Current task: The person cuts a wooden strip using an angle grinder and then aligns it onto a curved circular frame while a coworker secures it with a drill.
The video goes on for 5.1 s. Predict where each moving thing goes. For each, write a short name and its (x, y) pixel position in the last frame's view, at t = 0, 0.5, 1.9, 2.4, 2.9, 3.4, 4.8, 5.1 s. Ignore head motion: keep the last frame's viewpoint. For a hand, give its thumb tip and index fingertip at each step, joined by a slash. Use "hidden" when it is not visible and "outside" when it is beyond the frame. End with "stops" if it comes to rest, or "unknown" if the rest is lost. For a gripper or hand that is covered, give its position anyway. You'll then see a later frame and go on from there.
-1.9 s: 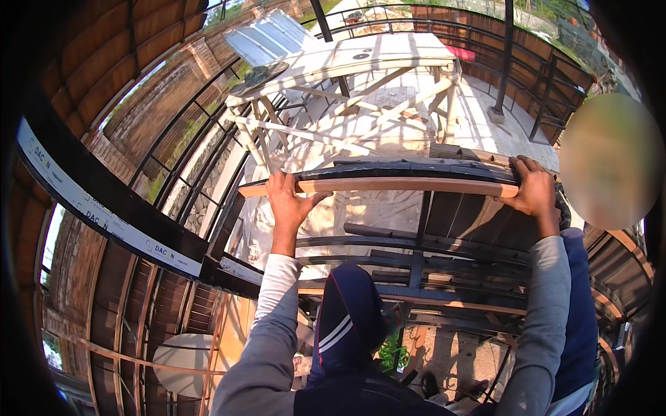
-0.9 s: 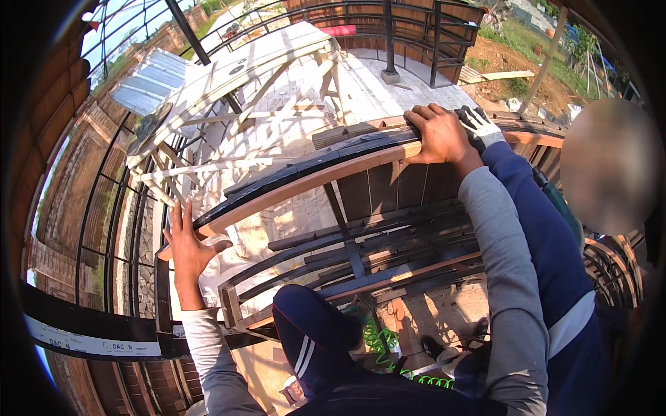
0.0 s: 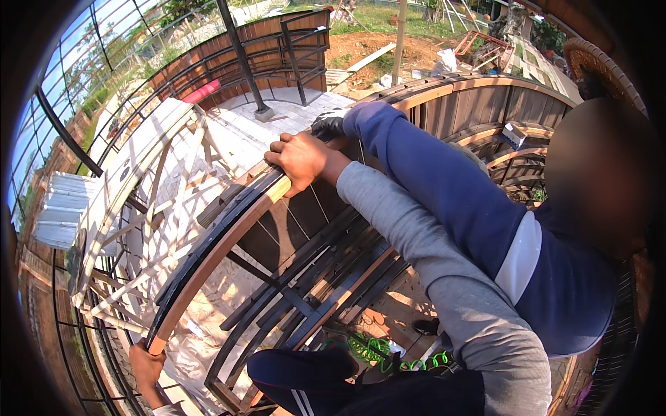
long reddish-brown wooden strip: (250, 216) (251, 218) (253, 215) (253, 215) (244, 228) (232, 223) (223, 232) (241, 211)
left hand: (159, 354)/(151, 347) (160, 353)/(152, 348) (158, 352)/(151, 349) (158, 352)/(151, 347) (163, 351)/(154, 345) (164, 338)/(153, 330) (158, 339)/(147, 329) (167, 332)/(151, 326)
right hand: (286, 191)/(276, 161) (288, 191)/(276, 158) (285, 191)/(271, 157) (285, 193)/(272, 156) (289, 194)/(273, 155) (345, 363)/(343, 329) (393, 410)/(394, 395) (377, 414)/(380, 400)

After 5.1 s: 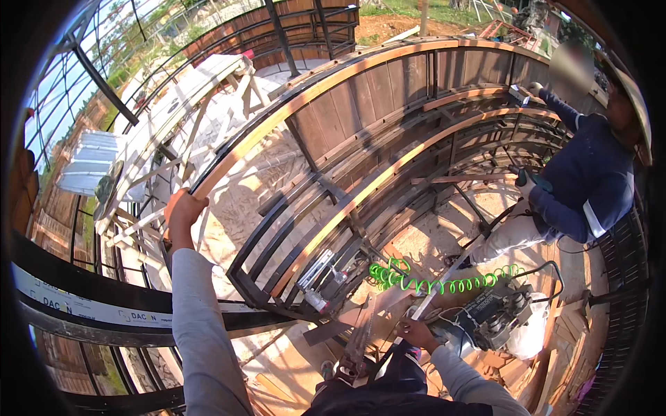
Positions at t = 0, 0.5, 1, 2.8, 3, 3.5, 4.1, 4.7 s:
long reddish-brown wooden strip: (297, 103) (291, 108) (291, 108) (291, 108) (291, 108) (291, 108) (306, 119) (305, 120)
left hand: (207, 202)/(191, 200) (301, 293)/(288, 279) (268, 396)/(266, 395) (184, 275)/(193, 271) (181, 258)/(190, 256) (159, 209)/(186, 189) (209, 209)/(241, 198) (219, 193)/(249, 180)
right hand: (394, 335)/(398, 321) (311, 338)/(316, 305) (159, 331)/(162, 288) (294, 387)/(330, 369) (312, 415)/(352, 399) (134, 372)/(162, 396) (190, 213)/(219, 234) (196, 203)/(213, 224)

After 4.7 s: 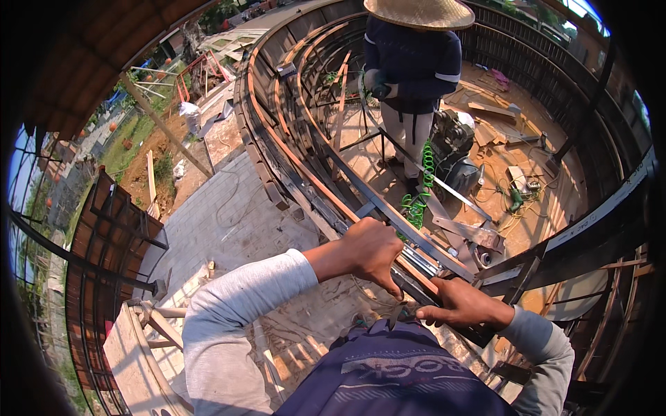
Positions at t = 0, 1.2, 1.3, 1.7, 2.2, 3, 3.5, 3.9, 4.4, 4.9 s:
long reddish-brown wooden strip: (317, 185) (310, 171) (309, 173) (303, 171) (301, 168) (307, 170) (325, 179) (318, 171) (316, 170) (310, 172)
left hand: (391, 298)/(379, 255) (395, 276)/(381, 231) (394, 274)/(379, 230) (397, 257)/(378, 225) (394, 264)/(369, 232) (391, 268)/(371, 237) (380, 264)/(356, 235) (372, 257)/(348, 230) (364, 286)/(353, 238) (385, 282)/(365, 241)
right hand: (416, 315)/(431, 300) (400, 283)/(437, 274) (400, 281)/(435, 274) (408, 276)/(429, 275) (435, 304)/(453, 304) (424, 316)/(453, 307) (412, 302)/(457, 303) (400, 299)/(442, 307) (414, 318)/(441, 305) (422, 322)/(447, 312)

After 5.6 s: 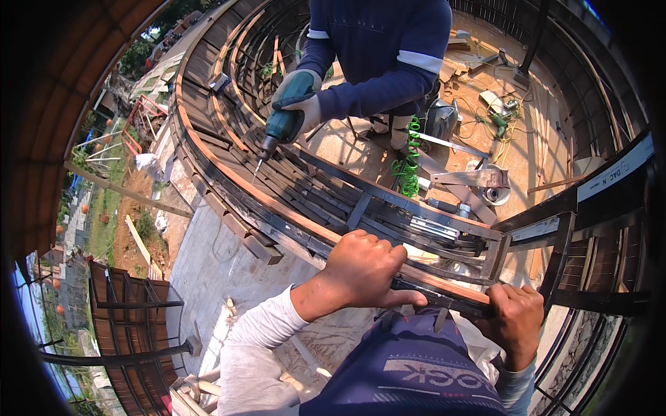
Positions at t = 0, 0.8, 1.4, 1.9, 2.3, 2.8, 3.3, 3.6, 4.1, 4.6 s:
long reddish-brown wooden strip: (286, 213) (286, 212) (276, 203) (268, 203) (271, 205) (267, 200) stops
left hand: (422, 305)/(381, 268) (424, 304)/(381, 269) (388, 309)/(357, 243) (370, 297)/(329, 241) (372, 297)/(327, 246) (372, 294)/(330, 244) (371, 294)/(333, 239) (371, 295)/(332, 240) (370, 297)/(332, 240) (361, 286)/(329, 240)

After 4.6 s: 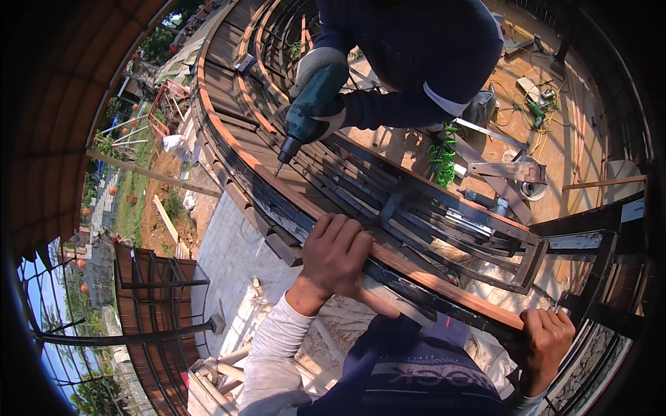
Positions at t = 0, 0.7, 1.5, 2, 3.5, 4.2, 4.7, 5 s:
long reddish-brown wooden strip: (291, 194) (291, 195) (290, 194) (282, 186) (285, 179) (303, 189) (296, 191) (288, 191)
left hand: (391, 292)/(360, 242) (393, 292)/(362, 240) (402, 304)/(361, 245) (406, 289)/(368, 233) (423, 248)/(402, 189) (411, 307)/(403, 235) (375, 284)/(362, 215) (340, 269)/(327, 194)
right hand: (512, 328)/(529, 323) (518, 326)/(530, 321) (512, 325)/(531, 323) (505, 313)/(533, 308) (516, 298)/(540, 290) (509, 304)/(538, 295) (509, 307)/(536, 291) (509, 307)/(535, 289)

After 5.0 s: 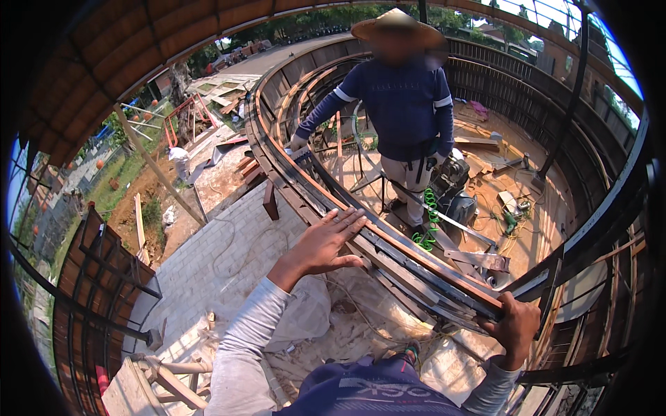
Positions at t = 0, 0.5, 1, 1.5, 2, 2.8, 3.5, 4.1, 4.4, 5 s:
long reddish-brown wooden strip: (341, 205) (343, 209) (352, 214) (376, 228) (433, 261) (459, 276) (444, 268) (443, 266) (444, 264) (469, 280)
left hand: (364, 269)/(366, 216) (328, 231)/(324, 195) (282, 311)/(290, 316) (322, 332)/(321, 342) (511, 301)/(497, 287) (521, 326)/(488, 312) (514, 332)/(487, 322) (504, 333)/(488, 325) (508, 339)/(485, 326) (505, 327)/(509, 301)
right hand: (483, 322)/(502, 303) (481, 322)/(501, 301) (476, 319)/(500, 305) (474, 320)/(497, 309) (476, 343)/(498, 317) (514, 336)/(528, 309) (508, 335)/(520, 323) (504, 341)/(517, 324) (505, 343)/(518, 324) (501, 349)/(519, 315)

